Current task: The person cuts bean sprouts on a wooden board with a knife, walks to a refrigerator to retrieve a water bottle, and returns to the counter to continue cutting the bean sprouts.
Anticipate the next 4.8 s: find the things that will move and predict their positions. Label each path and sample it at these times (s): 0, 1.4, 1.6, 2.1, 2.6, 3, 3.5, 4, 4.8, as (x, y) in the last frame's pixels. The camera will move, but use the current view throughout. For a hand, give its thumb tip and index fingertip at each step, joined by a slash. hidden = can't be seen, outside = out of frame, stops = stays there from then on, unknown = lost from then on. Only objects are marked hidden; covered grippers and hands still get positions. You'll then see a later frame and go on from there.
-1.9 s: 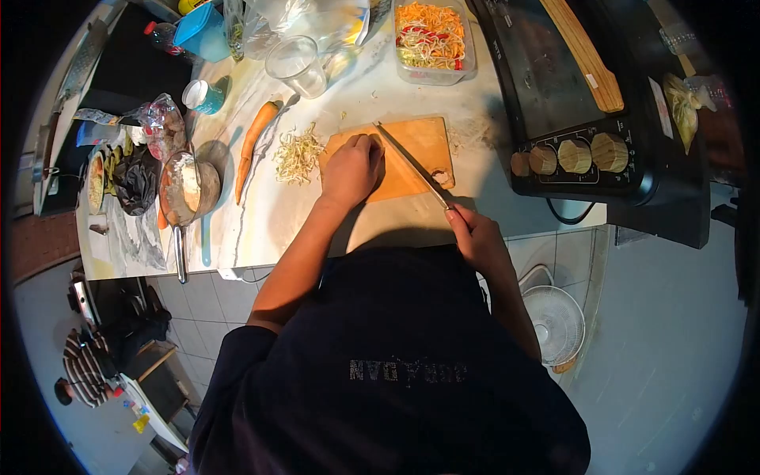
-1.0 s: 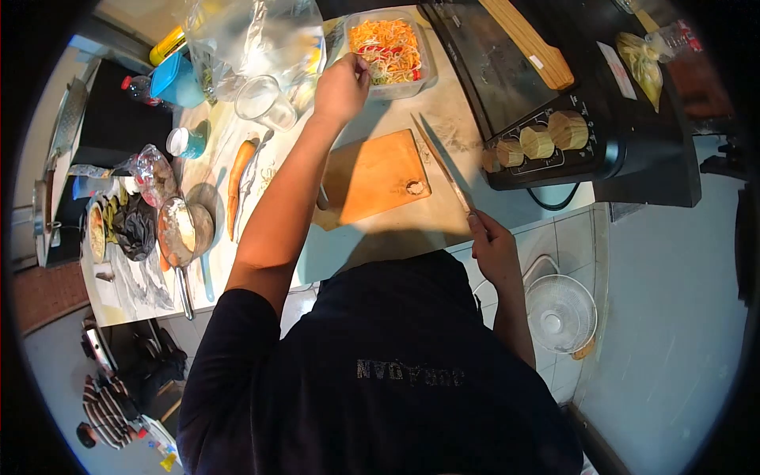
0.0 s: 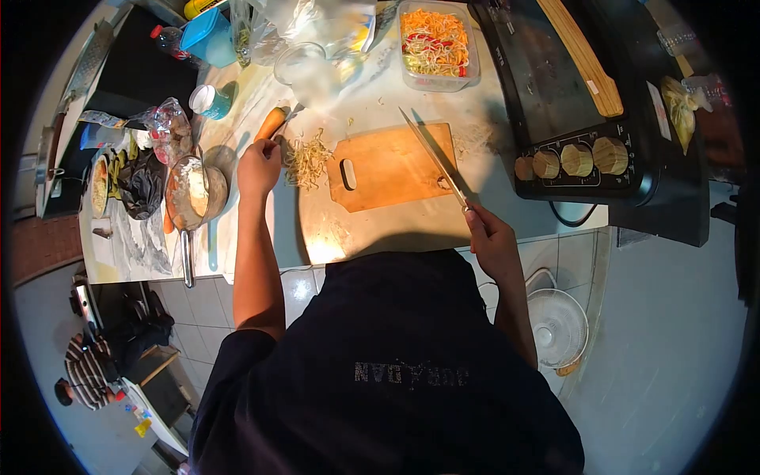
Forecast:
long kitchen knife: (442, 171) (447, 175) (447, 176) (446, 175) (446, 174) (441, 176) (427, 192) (426, 191) (475, 177)
pinch of bean sprouts: hidden hidden hidden (296, 149) (298, 154) (353, 151) (394, 161) (393, 160) (422, 37)
left hand: (277, 143)/(271, 142) (302, 134)/(299, 131) (315, 138)/(311, 133) (307, 140)/(304, 135) (311, 142)/(309, 137) (346, 148)/(348, 138) (390, 158)/(386, 152) (390, 160)/(386, 156) (422, 36)/(419, 29)
right hand: (467, 210)/(464, 205) (470, 213)/(466, 205) (469, 214)/(465, 206) (470, 213)/(466, 205) (468, 213)/(465, 204) (467, 215)/(463, 206) (453, 225)/(450, 224) (451, 226)/(451, 217) (489, 221)/(487, 214)

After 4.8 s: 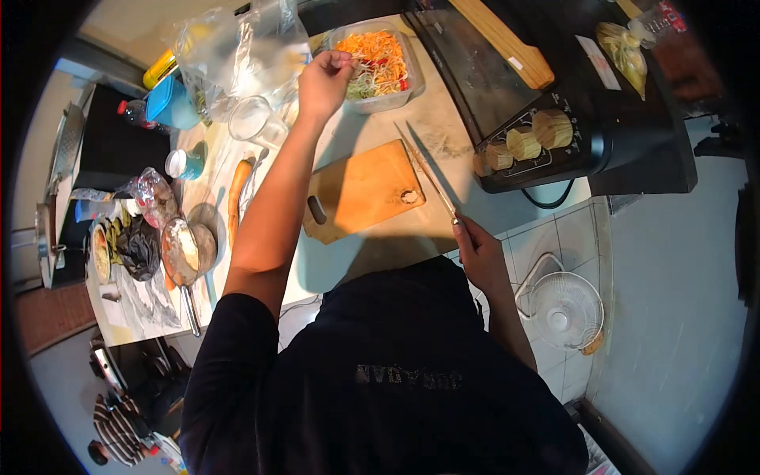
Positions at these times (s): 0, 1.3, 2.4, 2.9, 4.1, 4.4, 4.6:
long kitchen knife: (435, 185) (418, 182) (388, 184) (391, 185) stops
pinch of bean sprouts: (354, 63) (342, 76) hidden hidden hidden hidden hidden
pinch of bean sprouts: hidden hidden hidden hidden (253, 202) (286, 185) (344, 167)
left hand: (353, 62)/(349, 56) (342, 80)/(337, 69) (273, 215)/(266, 208) (263, 213)/(260, 212) (258, 201)/(253, 198) (277, 187)/(276, 186) (333, 170)/(333, 170)
right hand: (456, 225)/(455, 218) (444, 219)/(442, 211) (420, 220)/(418, 208) stops

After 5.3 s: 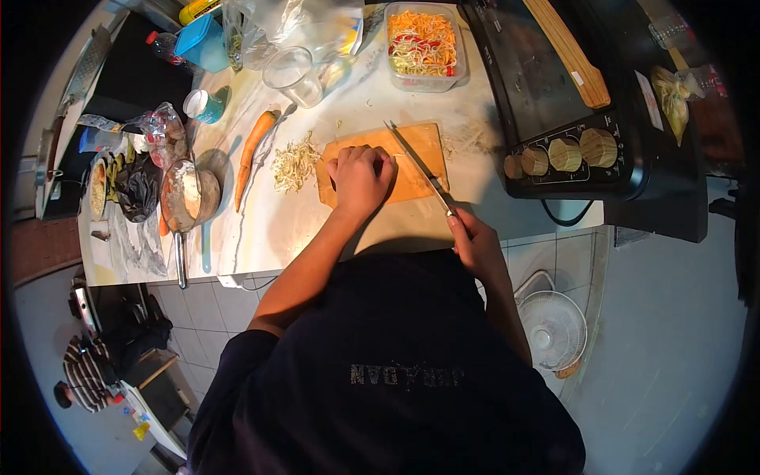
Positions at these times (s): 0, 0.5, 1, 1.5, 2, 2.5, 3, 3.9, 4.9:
long kitchen knife: (427, 179) (428, 180) (427, 181) (427, 182) (455, 181) (446, 180) (415, 181) (414, 206) (440, 167)
pinch of bean sprouts: (395, 156) (396, 156) (395, 156) (394, 158) (391, 68) hidden hidden hidden hidden
left hand: (388, 160)/(381, 160) (390, 160)/(383, 161) (389, 159)/(380, 159) (389, 159)/(380, 160) (398, 66)/(385, 68) (335, 98)/(333, 99) (273, 169)/(271, 162) (288, 192)/(283, 190) (277, 192)/(274, 195)
right hand: (450, 217)/(448, 208) (452, 217)/(450, 207) (451, 219)/(448, 212) (449, 219)/(450, 211) (474, 220)/(475, 215) (464, 221)/(461, 213) (437, 227)/(443, 213) (434, 258)/(442, 245) (471, 214)/(474, 193)

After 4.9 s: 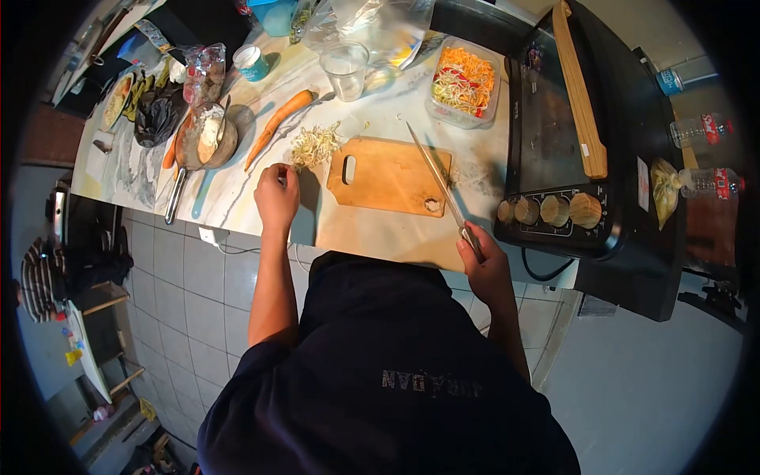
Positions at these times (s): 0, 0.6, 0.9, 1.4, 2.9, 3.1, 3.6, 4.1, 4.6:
long kitchen knife: (444, 191) (438, 193) (434, 199) (420, 195) (458, 201) (463, 200) (446, 195) (416, 179) (410, 171)
pinch of bean sprouts: (286, 173) (397, 161) (393, 164) (395, 163) (408, 145) (430, 94) hidden hidden hidden
left hand: (291, 165)/(287, 168) (383, 172)/(383, 166) (391, 175)/(391, 164) (391, 166)/(389, 162) (398, 149)/(396, 143) (432, 96)/(426, 95) (375, 111)/(369, 108) (282, 152)/(278, 147) (340, 147)/(336, 142)
right hand: (459, 240)/(466, 224) (447, 235)/(455, 225) (442, 241)/(450, 230) (435, 232)/(440, 225) (461, 242)/(464, 237) (466, 241)/(469, 233) (455, 237)/(459, 228) (429, 221)/(438, 212) (427, 214)/(447, 195)

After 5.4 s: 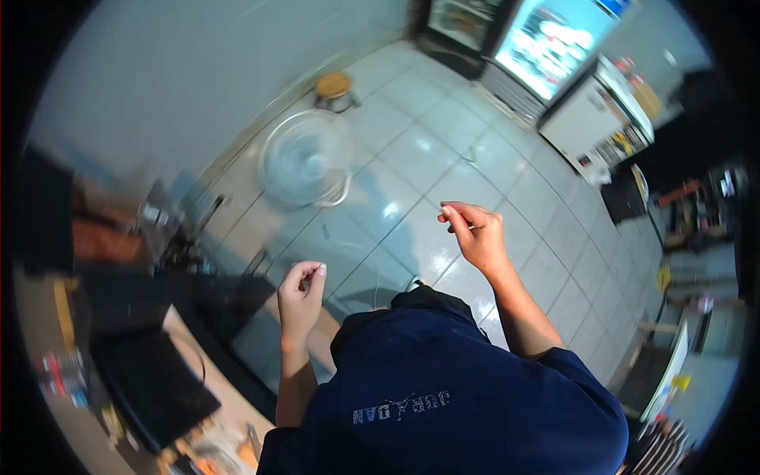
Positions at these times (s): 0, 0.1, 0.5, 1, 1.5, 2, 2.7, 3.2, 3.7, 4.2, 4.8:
clear water bottle with red cap and label: hidden (617, 70) (617, 70) (617, 70) (617, 70) (617, 75) (618, 68) (610, 58) (587, 47) (587, 66) (553, 39)
glass refrigerator door with blue banner: (552, 43) (552, 43) (552, 43) (552, 43) (552, 43) (552, 43) (551, 44) (552, 39) (548, 33) (557, 50) (585, 68)
left hand: (322, 266)/(321, 265) (388, 214)/(385, 213) (504, 115)/(500, 115) (533, 38)/(531, 39) (540, 3)/(536, 2) outside outside outside (528, 1)/outside (556, 30)/(546, 25) (521, 7)/(513, 9)
right hand: (441, 207)/(441, 206) (513, 195)/(511, 194) (588, 165)/(586, 163) (596, 91)/(594, 95) (612, 60)/(612, 63) (623, 64)/(630, 67) (625, 60)/(630, 65) (618, 49)/(624, 52) (597, 38)/(604, 41) (595, 55)/(602, 58) (560, 31)/(568, 32)

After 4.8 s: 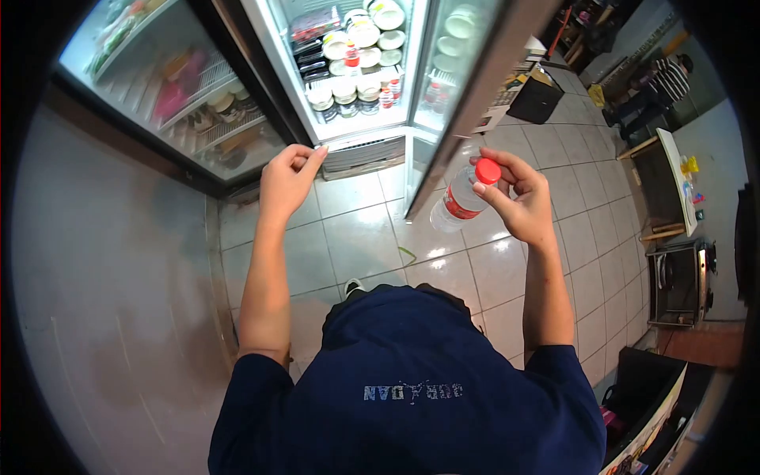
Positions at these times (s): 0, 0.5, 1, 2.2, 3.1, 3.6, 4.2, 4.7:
clear water bottle with red cap and label: (464, 197) (340, 132) (320, 66) (335, 111) (334, 103) (334, 103) hidden hidden
glass refrigerator door with blue banner: (461, 83) (477, 74) (477, 74) (477, 74) (477, 74) (477, 74) (477, 74) (413, 15)
left hand: (325, 150)/(313, 159) (240, 163)/(240, 168) (239, 113)/(238, 118) (268, 147)/(266, 148) (243, 156)/(243, 155) (272, 126)/(273, 124) (423, 69)/(420, 67) (416, 60)/(412, 64)
right hand: (475, 183)/(481, 149) (336, 120)/(344, 104) (317, 62)/(322, 54) (331, 106)/(338, 101) (350, 110)/(355, 104) (377, 97)/(382, 90) (574, 108)/(570, 108) (552, 56)/(552, 56)

